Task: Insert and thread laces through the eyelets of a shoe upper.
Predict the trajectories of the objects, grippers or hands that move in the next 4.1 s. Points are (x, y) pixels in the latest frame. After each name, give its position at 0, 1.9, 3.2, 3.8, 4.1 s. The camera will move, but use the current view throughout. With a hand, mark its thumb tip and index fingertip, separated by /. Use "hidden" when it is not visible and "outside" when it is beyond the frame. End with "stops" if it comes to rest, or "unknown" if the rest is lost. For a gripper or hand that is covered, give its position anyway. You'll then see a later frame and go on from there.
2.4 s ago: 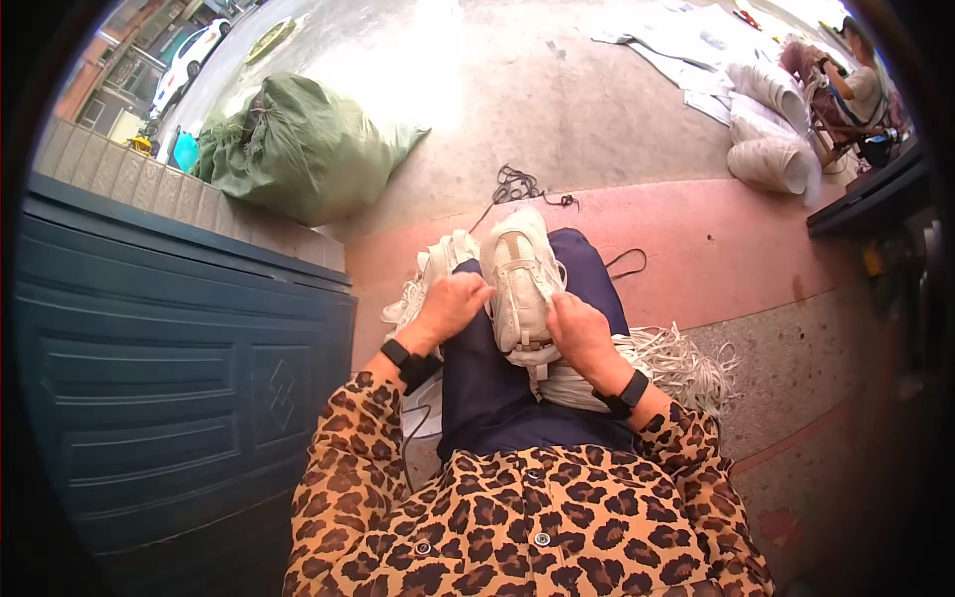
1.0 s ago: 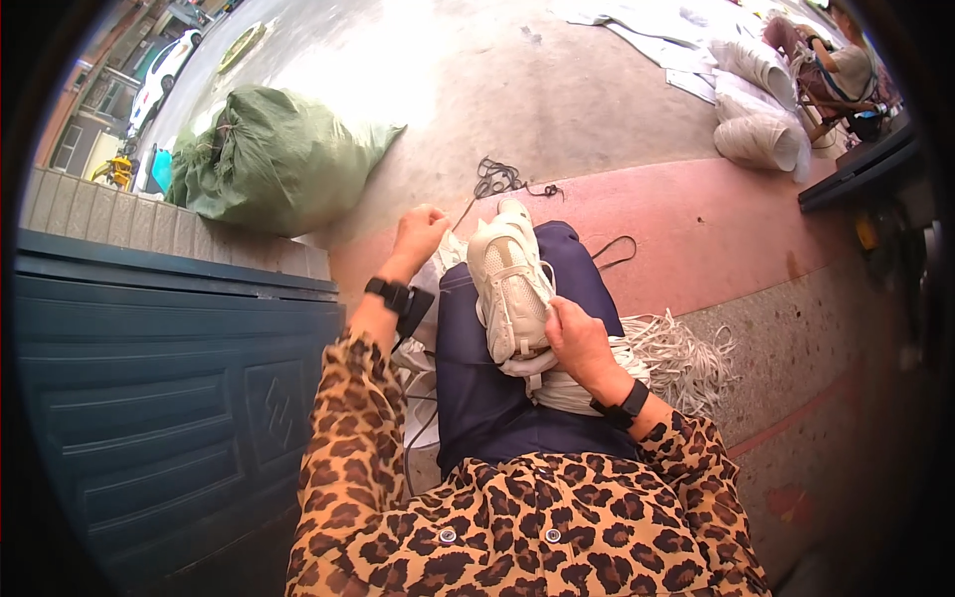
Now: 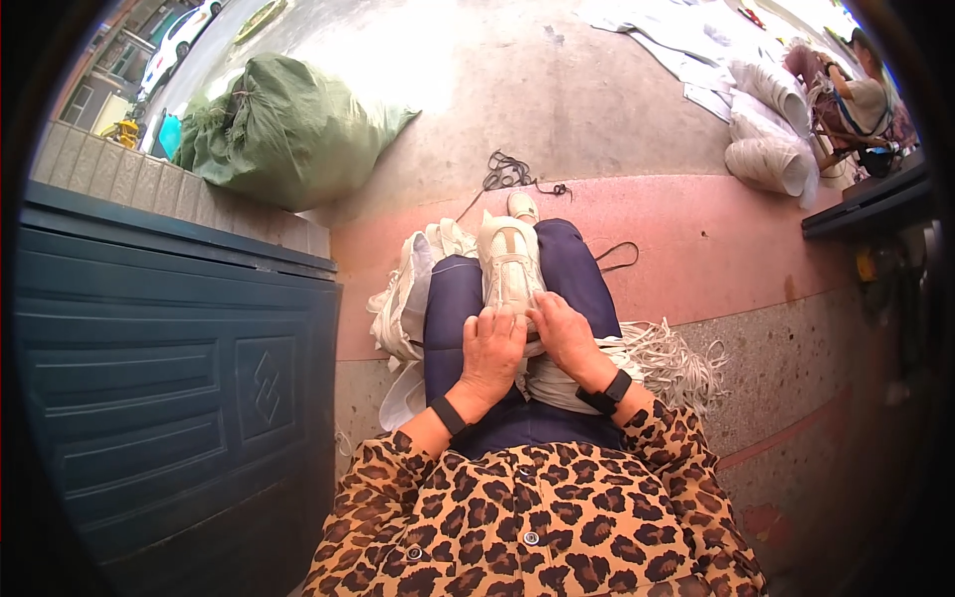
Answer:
flat white shoelace: hidden (562, 316) (542, 306) (512, 275) (514, 268)
left hand: (512, 333)/(517, 311) (561, 330)/(559, 333) (517, 310)/(524, 320) (499, 287)/(492, 281) (509, 292)/(498, 274)
right hand: (534, 312)/(539, 296) (573, 319)/(573, 308) (572, 308)/(572, 303) (530, 271)/(531, 275) (530, 266)/(536, 269)

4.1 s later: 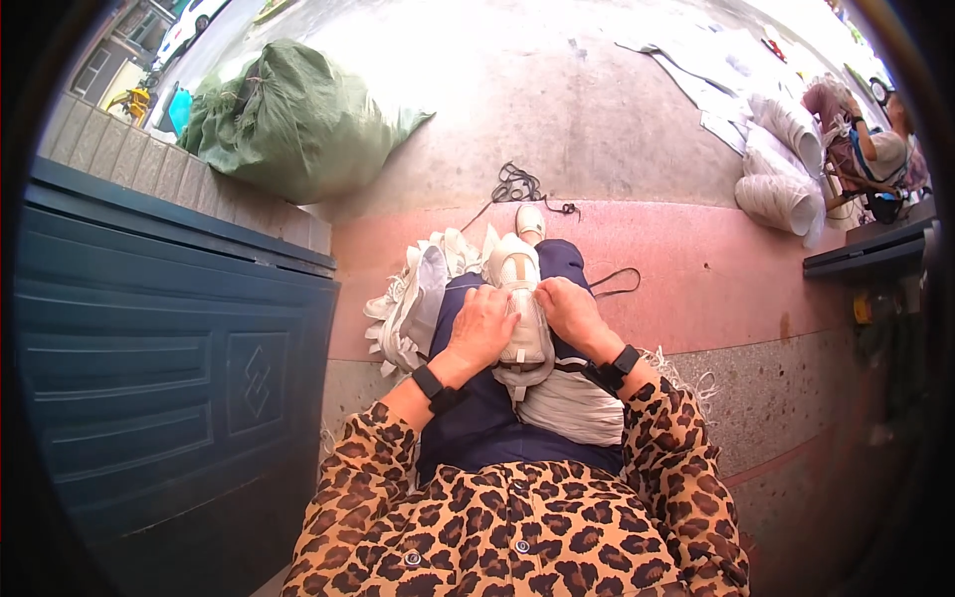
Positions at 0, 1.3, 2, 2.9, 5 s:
cream shoe upper: (519, 307) (521, 312) (521, 315) (612, 364) (523, 311)
flat white shoelace: (524, 293) (518, 284) (521, 278) (617, 335) (497, 303)
left hand: (517, 316)/(507, 296) (510, 310)/(511, 293) (515, 296)/(507, 292) (63, 365)/(68, 356) (369, 402)/(380, 388)
right hand: (540, 292)/(545, 294) (533, 286)/(533, 289) (531, 284)/(528, 271) (892, 393)/(891, 400) (911, 316)/(910, 297)

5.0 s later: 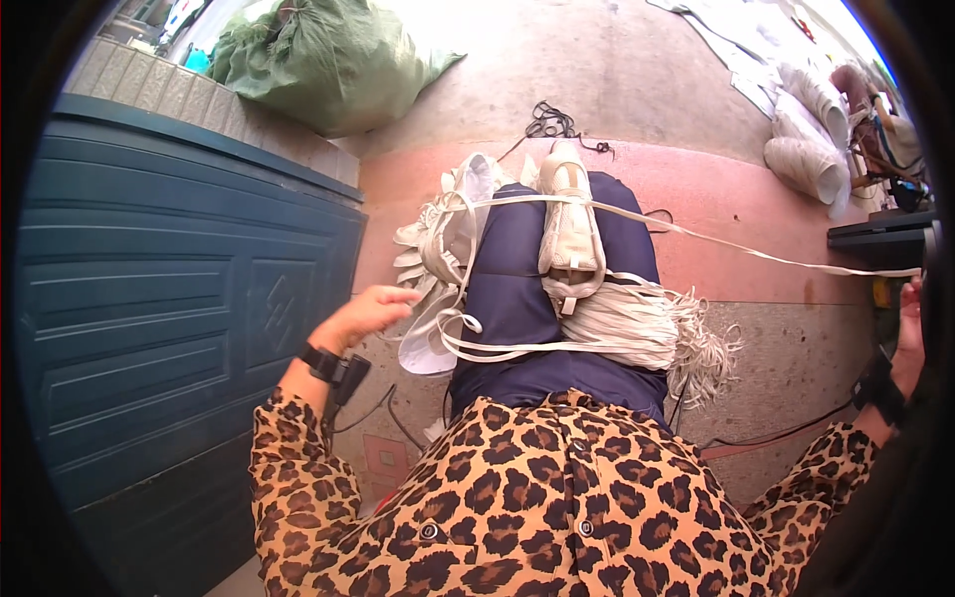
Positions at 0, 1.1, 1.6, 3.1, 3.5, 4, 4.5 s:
flat white shoelace: (567, 200) (597, 204) (588, 209) (583, 200) (584, 207) (585, 215) (583, 206)
left hand: (411, 312)/(422, 300) (360, 156)/(366, 158) (574, 208)/(573, 212) (583, 198)/(585, 198) (584, 211)/(575, 205) (586, 227)/(575, 220) (578, 239)/(567, 241)
right hand: (927, 286)/(926, 268) (662, 259)/(661, 255) (643, 225)/(643, 233) (598, 204)/(604, 206) (591, 229)/(597, 214) (606, 227)/(597, 215) (598, 242)/(594, 215)

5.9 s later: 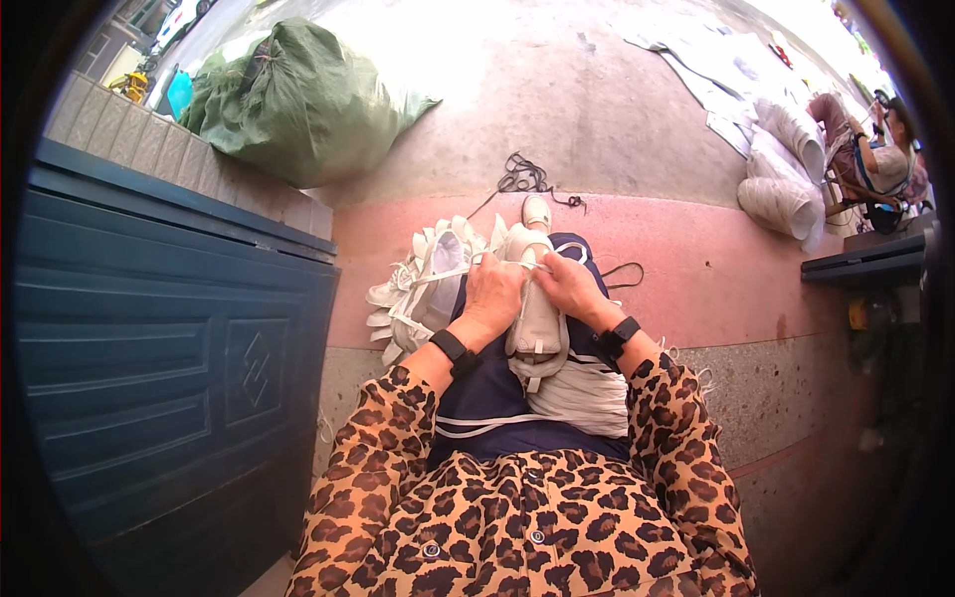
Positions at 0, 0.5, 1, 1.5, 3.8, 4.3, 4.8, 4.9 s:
flat white shoelace: (528, 264) (530, 275) (520, 273) (549, 288) (619, 317) (542, 291) stops
left hand: (522, 281)/(517, 280) (526, 297)/(516, 285) (513, 289)/(517, 282) (550, 320)/(554, 312) (551, 274)/(555, 264) (524, 277)/(517, 275) (520, 281)/(519, 283) (523, 280)/(521, 281)
right hand: (537, 272)/(546, 269) (537, 298)/(542, 296) (529, 290)/(532, 291) (572, 313)/(575, 325) unknown

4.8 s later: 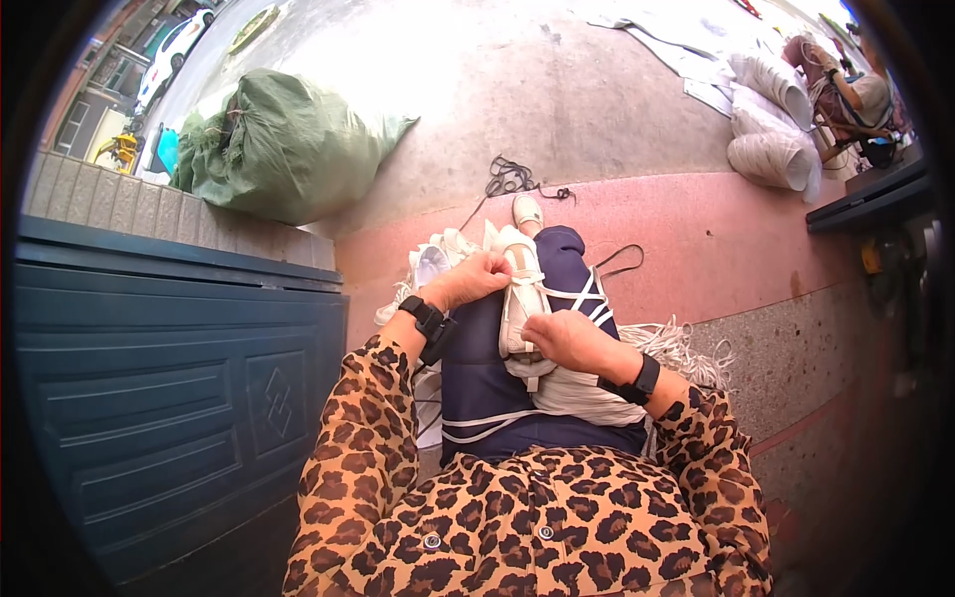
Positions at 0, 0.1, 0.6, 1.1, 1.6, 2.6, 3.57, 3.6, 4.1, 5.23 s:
cream shoe upper: (524, 303) (525, 302) (529, 311) (542, 285) (523, 349) (523, 303) stops
flat white shoelace: (533, 285) (532, 284) (538, 286) (553, 258) (610, 281) (519, 281) (523, 278) (523, 278) (521, 279) (570, 285)
left hand: (507, 282)/(507, 285) (510, 281)/(510, 282) (527, 277)/(511, 271) (536, 245)/(525, 243) (400, 182)/(407, 207) (489, 282)/(490, 280) (503, 291)/(500, 292) (504, 291)/(501, 292) (506, 305)/(501, 296) (542, 276)/(538, 266)
right hand: (528, 337)/(538, 336) (526, 353)/(534, 352) (604, 281)/(595, 279) (897, 406)/(887, 389) unknown

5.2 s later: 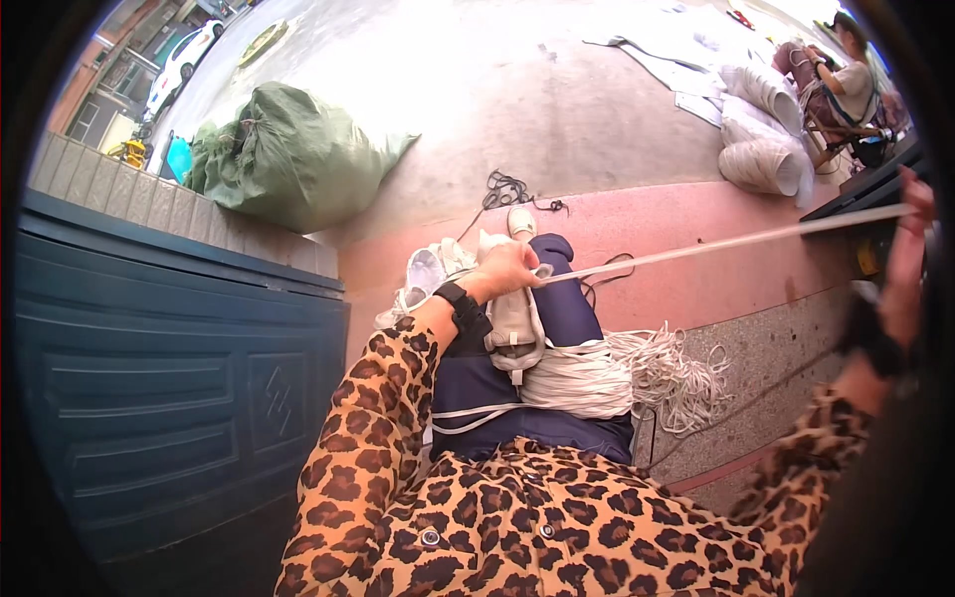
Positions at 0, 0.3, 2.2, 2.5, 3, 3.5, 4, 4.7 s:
flat white shoelace: (548, 276) (534, 282) (506, 285) (507, 287) (510, 290) (511, 289) (509, 287) (532, 286)
left hand: (527, 276)/(524, 267) (500, 270)/(496, 263) (180, 246)/(180, 258) (284, 239)/(285, 246) (485, 299)/(490, 303) (484, 300)/(480, 300) (496, 300)/(486, 301) (538, 276)/(543, 250)
right hand: (805, 182)/(788, 181) (927, 284)/(926, 275) unknown

